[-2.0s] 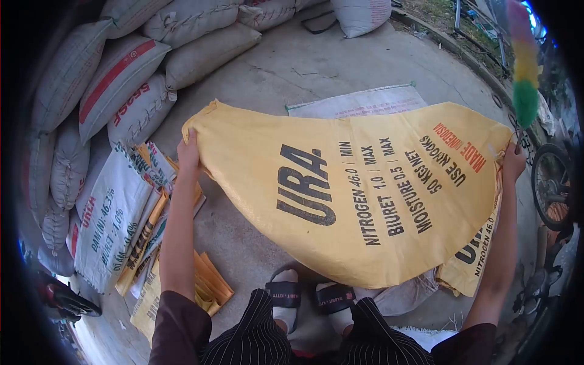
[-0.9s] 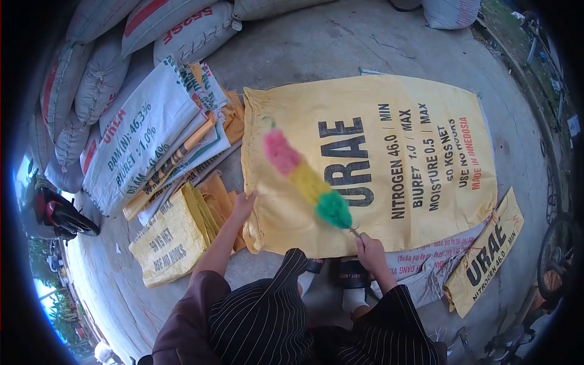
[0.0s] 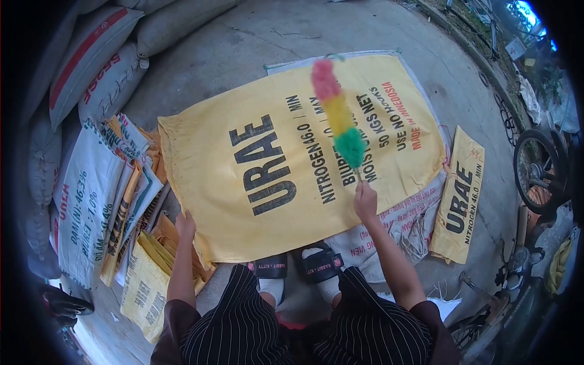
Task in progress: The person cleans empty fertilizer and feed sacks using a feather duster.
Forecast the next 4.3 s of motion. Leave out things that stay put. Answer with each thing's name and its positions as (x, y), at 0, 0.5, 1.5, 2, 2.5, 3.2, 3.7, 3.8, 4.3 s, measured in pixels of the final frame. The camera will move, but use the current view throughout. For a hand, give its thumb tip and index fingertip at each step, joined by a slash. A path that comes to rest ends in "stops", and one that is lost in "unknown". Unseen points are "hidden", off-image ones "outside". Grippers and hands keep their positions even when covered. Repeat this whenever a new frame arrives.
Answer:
yellow urea sack: (306, 157) (298, 163) (293, 167) (298, 165) (386, 217) (262, 172) (288, 146) (287, 148) (301, 170)
multicolored feather duster: (339, 117) (420, 131) (389, 101) (382, 180) (422, 161) (474, 133) (432, 125) (333, 147) (454, 154)
left hand: (187, 211)/(185, 211) (178, 222)/(174, 221) (169, 214)/(165, 213) (177, 172)/(173, 171) (315, 307)/(347, 304) (125, 252)/(117, 242) (192, 245)/(207, 238) (211, 244)/(216, 241) (177, 256)/(175, 251)
right hand: (359, 184)/(359, 188) (425, 181)/(425, 184) (392, 150)/(392, 153) (426, 228)/(426, 241) (399, 172)/(394, 178) (473, 174)/(468, 185) (430, 204)/(426, 211) (391, 205)/(393, 211) (446, 191)/(441, 196)

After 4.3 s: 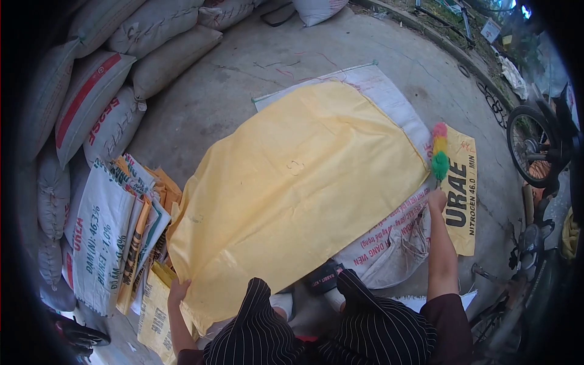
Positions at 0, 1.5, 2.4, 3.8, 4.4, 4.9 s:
yellow urea sack: (297, 192) (288, 182) (283, 165) (295, 186) stops
multicolored feather duster: (440, 151) (351, 136) (391, 153) (398, 157) (411, 163) (298, 182)
left hand: (190, 281)/(188, 277) (190, 228)/(189, 223) (351, 155)/(340, 136) (269, 280)/(261, 271) (259, 286)/(254, 283) (251, 233)/(249, 229)
right hand: (438, 187)/(435, 193) (381, 194)/(383, 200) (389, 212)/(371, 213) (391, 211)/(394, 209) (403, 213)/(408, 216) (338, 228)/(341, 231)

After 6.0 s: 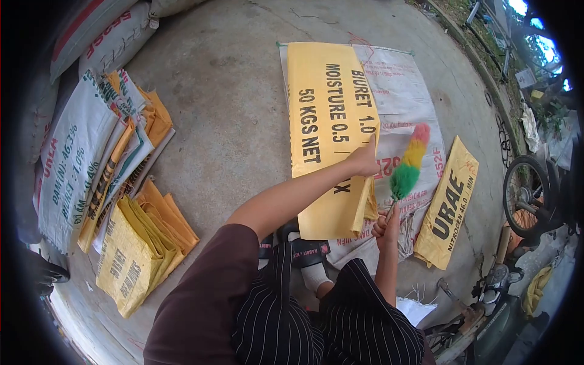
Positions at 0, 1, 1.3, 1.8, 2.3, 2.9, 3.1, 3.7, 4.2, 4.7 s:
yellow urea sack: (330, 132) (329, 137) (279, 79) (84, 197) hidden (135, 291) (135, 298) (156, 289) (171, 286) (182, 286)
multicolored feather duster: (412, 160) (389, 144) (395, 159) (147, 132) hidden (118, 258) (123, 265) (147, 280) (179, 280) (165, 247)
left hand: (376, 164)/(371, 131) (304, 129)/(303, 127) (255, 99)/(258, 94) (72, 280)/(65, 267) unknown
right hand: (393, 204)/(378, 212) (381, 207)/(385, 207) (379, 217)/(367, 211) (167, 182)/(169, 175) unknown

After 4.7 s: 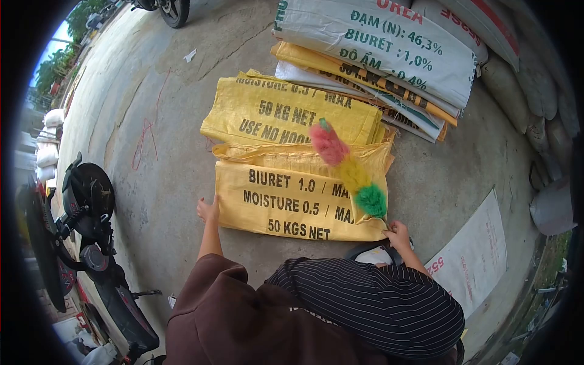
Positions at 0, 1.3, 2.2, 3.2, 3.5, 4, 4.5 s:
yellow urea sack: (299, 193) (291, 113) (306, 122) (469, 234) stops
yellow urea sack: (458, 342) (458, 342) (458, 342) (435, 357) (456, 356) (484, 292) (463, 280)
multicolored feather duster: (351, 172) hidden (493, 199) (438, 336) (499, 338) (520, 263) (463, 251)
left hand: (216, 196)/(205, 199) (172, 98)/(180, 92) (302, 144)/(302, 157) (440, 319)/(449, 319) (428, 313)/(440, 308) (456, 273)/(458, 261) (440, 255)/(451, 252)
right hand: (384, 232)/(388, 230) (404, 206)/(394, 207) (487, 262)/(476, 271) (406, 348)/(405, 353) (462, 357)/(457, 359) (489, 281)/(485, 275) (432, 287)/(442, 285)

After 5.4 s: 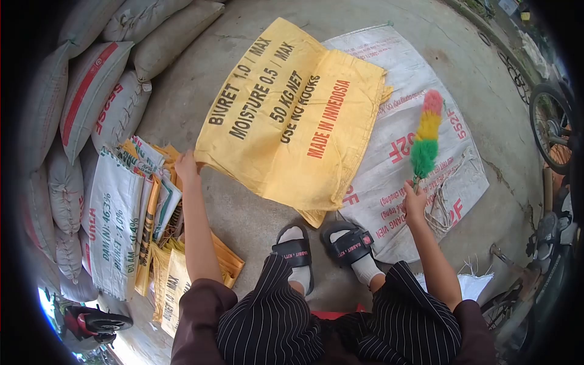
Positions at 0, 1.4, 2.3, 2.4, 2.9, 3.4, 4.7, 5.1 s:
yellow urea sack: (292, 123) (347, 139) (335, 149) (334, 151) (326, 165) (341, 162) stops
multicolored feather duster: (427, 132) (490, 88) (364, 124) (339, 130) (366, 77) (336, 174) (394, 182) (469, 168)
left hand: (187, 149)/(184, 147) (222, 217)/(219, 214) (244, 228)/(249, 228) (243, 223)/(249, 221) (216, 233)/(220, 230) (216, 221)/(217, 219) (207, 207)/(208, 210) (204, 188)/(207, 190)
right hand: (409, 183)/(409, 181) (486, 135)/(489, 139) (391, 177)/(394, 181) (379, 179)/(383, 183) (375, 120)/(376, 127) (398, 190)/(403, 192) (437, 230)/(438, 234) (475, 212)/(468, 225)

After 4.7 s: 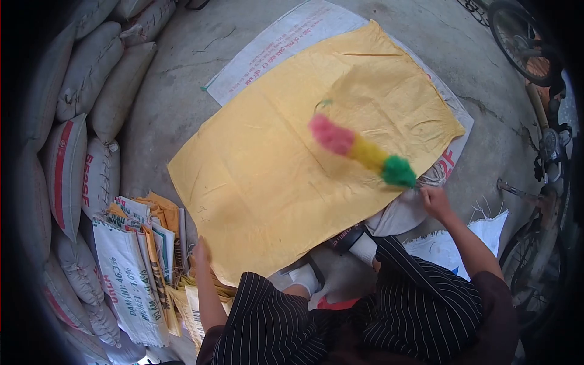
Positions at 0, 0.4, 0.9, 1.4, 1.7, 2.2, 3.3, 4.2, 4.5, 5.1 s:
yellow urea sack: (310, 151) (306, 148) (252, 137) (241, 149) (254, 157) (281, 148) (217, 107) (305, 149) stops
multicolored feather duster: (365, 153) (444, 110) (319, 186) (404, 108) (438, 75) (458, 56) hidden (335, 120) (314, 177) (278, 125)
left hand: (200, 238)/(203, 240) (191, 221)/(195, 222) (176, 131)/(184, 135) (184, 251)/(189, 235) (171, 255)/(171, 245) (213, 257)/(214, 252) (107, 141)/(116, 127) (211, 220)/(214, 220) (210, 230)/(212, 229) (210, 231)/(213, 232)
right hand: (427, 188)/(431, 192) (465, 156)/(463, 171) (385, 178)/(399, 184) (384, 56)/(390, 60) (446, 97)/(453, 107) (461, 116)/(460, 129) outside (383, 185)/(386, 191) (375, 179)/(382, 178) (342, 161)/(348, 165)

